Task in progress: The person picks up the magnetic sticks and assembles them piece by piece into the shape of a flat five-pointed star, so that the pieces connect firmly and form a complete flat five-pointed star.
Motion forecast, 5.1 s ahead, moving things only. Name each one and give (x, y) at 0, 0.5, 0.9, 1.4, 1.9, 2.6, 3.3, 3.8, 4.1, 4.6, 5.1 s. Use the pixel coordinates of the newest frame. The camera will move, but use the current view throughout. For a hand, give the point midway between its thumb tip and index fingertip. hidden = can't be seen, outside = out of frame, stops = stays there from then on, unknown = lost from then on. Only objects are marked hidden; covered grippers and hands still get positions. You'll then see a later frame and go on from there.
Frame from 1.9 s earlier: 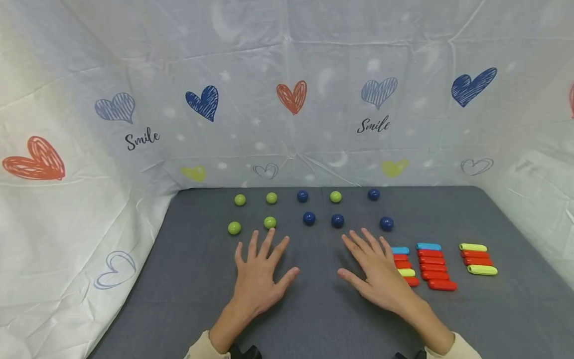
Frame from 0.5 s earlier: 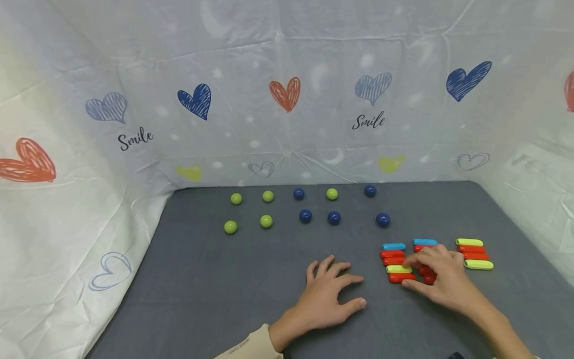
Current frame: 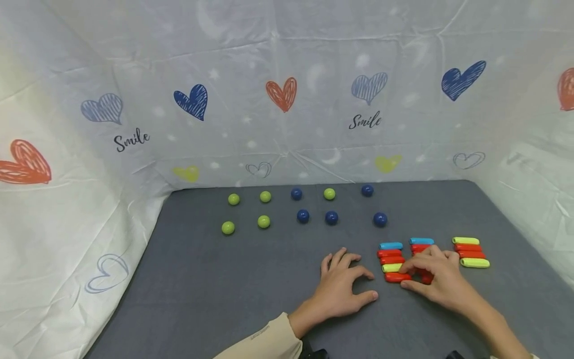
red magnetic stick: (398, 277) (383, 285) (369, 285) (339, 283) (312, 279) (295, 265) (294, 264) (294, 263) (295, 263) (292, 260) (292, 259)
dark blue magnetic ball: (331, 217) (331, 217) (331, 217) (331, 217) (331, 217) (330, 217) (321, 233) (315, 256) (313, 261) (309, 264) (308, 263)
left hand: (375, 287) (376, 288) (363, 289) (332, 286) (308, 284) (294, 269) (294, 268) (294, 266) (294, 265) stops
right hand: (399, 281) (383, 288) (370, 289) (341, 286) (314, 284) (328, 222) (318, 234) (313, 258) (311, 265) stops

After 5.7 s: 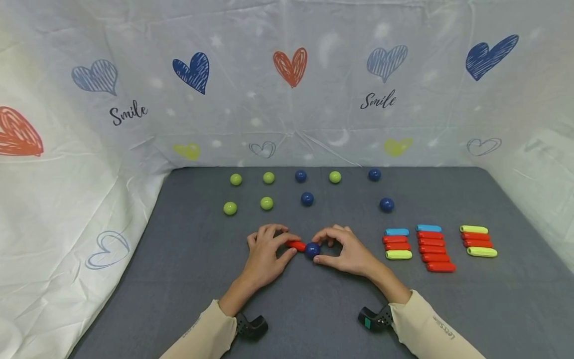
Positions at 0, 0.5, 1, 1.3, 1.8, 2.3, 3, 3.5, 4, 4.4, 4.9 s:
red magnetic stick: (296, 245) (295, 245) (295, 245) (295, 245) (295, 244) (296, 244) (296, 245) (296, 245) (292, 241) (292, 237) (287, 237)
dark blue magnetic ball: (312, 250) (311, 251) (311, 251) (310, 251) (310, 251) (310, 251) (310, 252) (310, 251) (301, 255) (300, 254) (296, 253)
light blue magnetic stick: (397, 232) (397, 232) (395, 232) (394, 231) (386, 231) (361, 234) (334, 246) (329, 249) (320, 256) (319, 255) (315, 257)
right hand: (312, 252) (318, 250) (374, 226) (388, 230) (380, 232) (353, 236) (328, 249) (320, 253) (311, 260) stops

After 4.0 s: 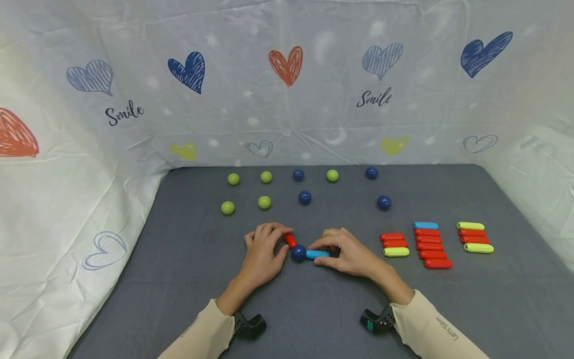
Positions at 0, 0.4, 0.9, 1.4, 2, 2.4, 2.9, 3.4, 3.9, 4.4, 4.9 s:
red magnetic stick: (290, 239) (289, 236) (284, 235) (283, 237) (281, 240) hidden hidden hidden hidden hidden (277, 235)
dark blue magnetic ball: (299, 253) (297, 252) (293, 251) (291, 253) (288, 257) (287, 257) (286, 256) (286, 255) (286, 255) stops
light blue magnetic stick: (317, 254) (316, 253) (312, 255) (310, 253) (307, 257) (307, 257) (307, 256) (306, 255) (304, 253) stops
dark blue magnetic ball: (384, 202) (384, 202) (384, 202) (384, 202) (384, 202) (383, 202) (372, 211) (368, 214) (345, 225) (324, 244) (320, 251)
left hand: (289, 239) (299, 249) (299, 252) (301, 255) (300, 260) (300, 260) (299, 260) (299, 260) (299, 258) (298, 256) (298, 252)
right hand: (308, 258) (308, 256) (307, 258) (306, 258) (335, 217) (379, 201) (367, 211) (362, 215) (339, 227) (317, 249) (313, 257)

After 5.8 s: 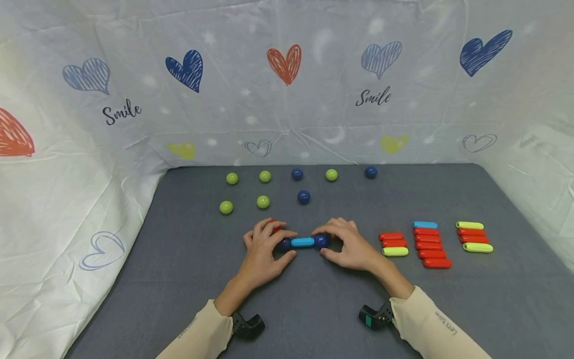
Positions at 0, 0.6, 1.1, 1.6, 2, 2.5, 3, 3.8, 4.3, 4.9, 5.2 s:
red magnetic stick: (282, 239) (292, 262) (296, 265) (305, 267) (308, 268) (318, 290) (318, 290) (326, 316) (345, 336) stops
dark blue magnetic ball: (285, 244) (312, 259) (314, 257) (320, 258) (321, 256) (332, 273) (331, 273) (339, 296) (355, 313) stops
light blue magnetic stick: (302, 242) (318, 241) (314, 238) (316, 236) (317, 238) (324, 253) (323, 253) (329, 273) (342, 289) stops
dark blue magnetic ball: (321, 240) (323, 226) (315, 222) (312, 221) (313, 223) (319, 237) (318, 238) (323, 254) (333, 270) stops
left hand: (294, 244) (304, 259) (303, 268) (307, 270) (308, 274) (303, 264) (302, 264) (331, 231) (367, 235) (381, 236) (383, 236)
right hand: (314, 245) (321, 225) (317, 225) (315, 236) (319, 259) (329, 275) (324, 272) (333, 299) (351, 316) stops

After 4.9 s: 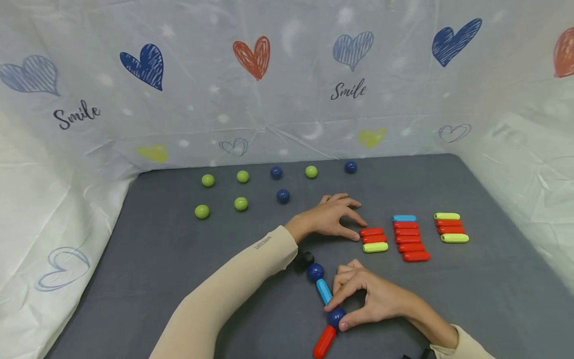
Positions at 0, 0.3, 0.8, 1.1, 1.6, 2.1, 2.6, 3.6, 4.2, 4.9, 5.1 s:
red magnetic stick: (325, 342) (324, 341) (323, 342) (322, 340) (311, 316) (296, 286) (297, 289) (299, 291) (298, 296) stops
dark blue magnetic ball: (336, 317) (337, 318) (336, 318) (335, 316) (323, 296) (310, 270) (310, 272) (311, 273) (313, 277) (313, 283) (314, 283)
light blue magnetic stick: (324, 291) (324, 292) (324, 292) (324, 290) (315, 272) (303, 249) (301, 250) (301, 251) (304, 255) (307, 262) (307, 263)
dark blue magnetic ball: (315, 272) (316, 273) (315, 272) (314, 271) (307, 255) (298, 233) (293, 235) (293, 237) (298, 239) (301, 243) (302, 243)
red magnetic stick: (372, 232) (372, 231) (364, 231) (338, 235) (294, 240) (276, 240) (275, 240) (276, 238) (278, 240) (282, 242) (282, 242)
left hand: (361, 233) (363, 232) (354, 232) (328, 235) (285, 242) (267, 243) (267, 242) (266, 238) stops
right hand: (331, 319) (332, 319) (331, 319) (330, 317) (319, 295) (303, 260) (292, 242) stops

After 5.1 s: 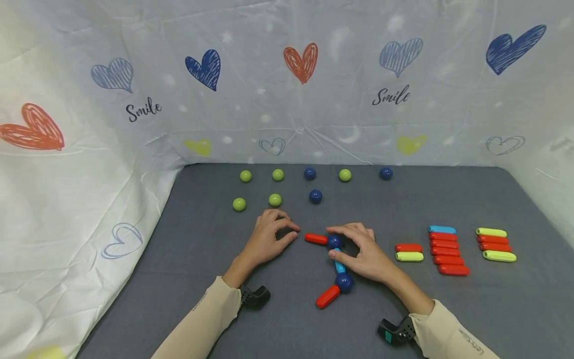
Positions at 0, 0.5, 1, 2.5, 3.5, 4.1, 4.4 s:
red magnetic stick: (328, 296) (328, 296) (329, 295) (328, 296) (327, 295) (324, 290) (317, 277)
dark blue magnetic ball: (344, 282) (345, 282) (345, 282) (345, 284) (345, 284) (342, 280) (335, 268)
light blue magnetic stick: (339, 262) (339, 263) (341, 263) (342, 265) (342, 265) (341, 261) (335, 251)
dark blue magnetic ball: (335, 242) (335, 242) (336, 240) (339, 242) (339, 241) (340, 239) (336, 229)
red magnetic stick: (317, 239) (316, 239) (317, 238) (321, 236) (321, 236) (322, 233) (320, 224)
green magnetic ball: (274, 200) (274, 200) (275, 200) (304, 230) (304, 230) (305, 226) (304, 216)
green magnetic ball: (239, 204) (239, 204) (239, 204) (239, 204) (239, 204) (241, 207) (257, 213)
left hand: (296, 233) (275, 209) (275, 199) (304, 233) (301, 221) (245, 203) (259, 212)
right hand: (326, 243) (322, 242) (318, 242) (320, 241) (321, 240) (321, 237) (319, 228)

